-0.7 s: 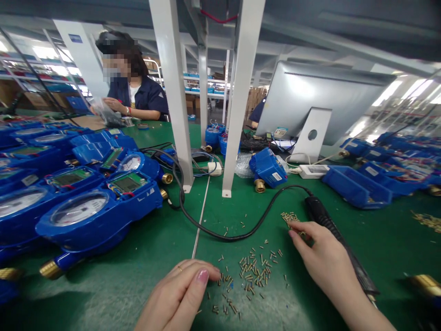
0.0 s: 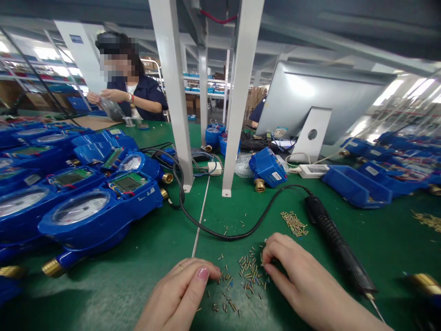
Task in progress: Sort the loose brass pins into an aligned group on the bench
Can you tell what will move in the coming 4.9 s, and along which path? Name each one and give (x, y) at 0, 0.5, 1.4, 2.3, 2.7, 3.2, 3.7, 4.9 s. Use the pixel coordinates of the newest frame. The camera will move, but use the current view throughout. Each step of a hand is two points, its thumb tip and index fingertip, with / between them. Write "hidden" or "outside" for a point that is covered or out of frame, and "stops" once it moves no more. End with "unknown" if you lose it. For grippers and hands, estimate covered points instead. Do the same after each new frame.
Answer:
bunch of darker brass pins: (246, 274) (246, 274) (246, 274) (246, 274) (243, 277) (242, 283) stops
left hand: (205, 271)/(220, 281) (208, 266)/(221, 278) (206, 269)/(220, 281) (203, 241)/(221, 244) (227, 232)/(246, 238) (246, 168)/(265, 157) (175, 218)/(192, 223) (183, 225)/(202, 233)
right hand: (273, 260)/(272, 266) (273, 253)/(266, 254) (278, 222)/(285, 224) (294, 227)/(267, 227) (295, 240)/(258, 237) (368, 173)/(279, 147) (249, 281)/(247, 284) (291, 233)/(290, 236)

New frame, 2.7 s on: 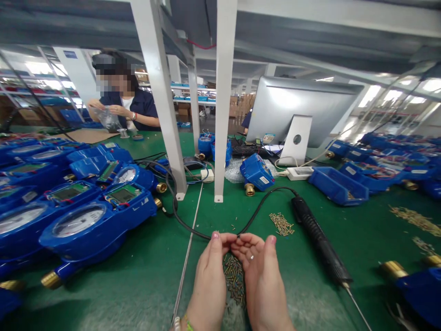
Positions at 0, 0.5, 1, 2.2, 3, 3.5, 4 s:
left hand: (215, 235)/(234, 240) (224, 177)/(243, 166) (167, 225)/(184, 229) (175, 230)/(193, 238) (178, 234)/(196, 242) (230, 273)/(234, 281) (227, 267)/(231, 277)
right hand: (275, 238)/(245, 238) (303, 180)/(249, 160) (237, 280)/(236, 283) (277, 233)/(277, 236) (242, 273)/(235, 280) (260, 265)/(269, 265) (273, 246)/(272, 244)

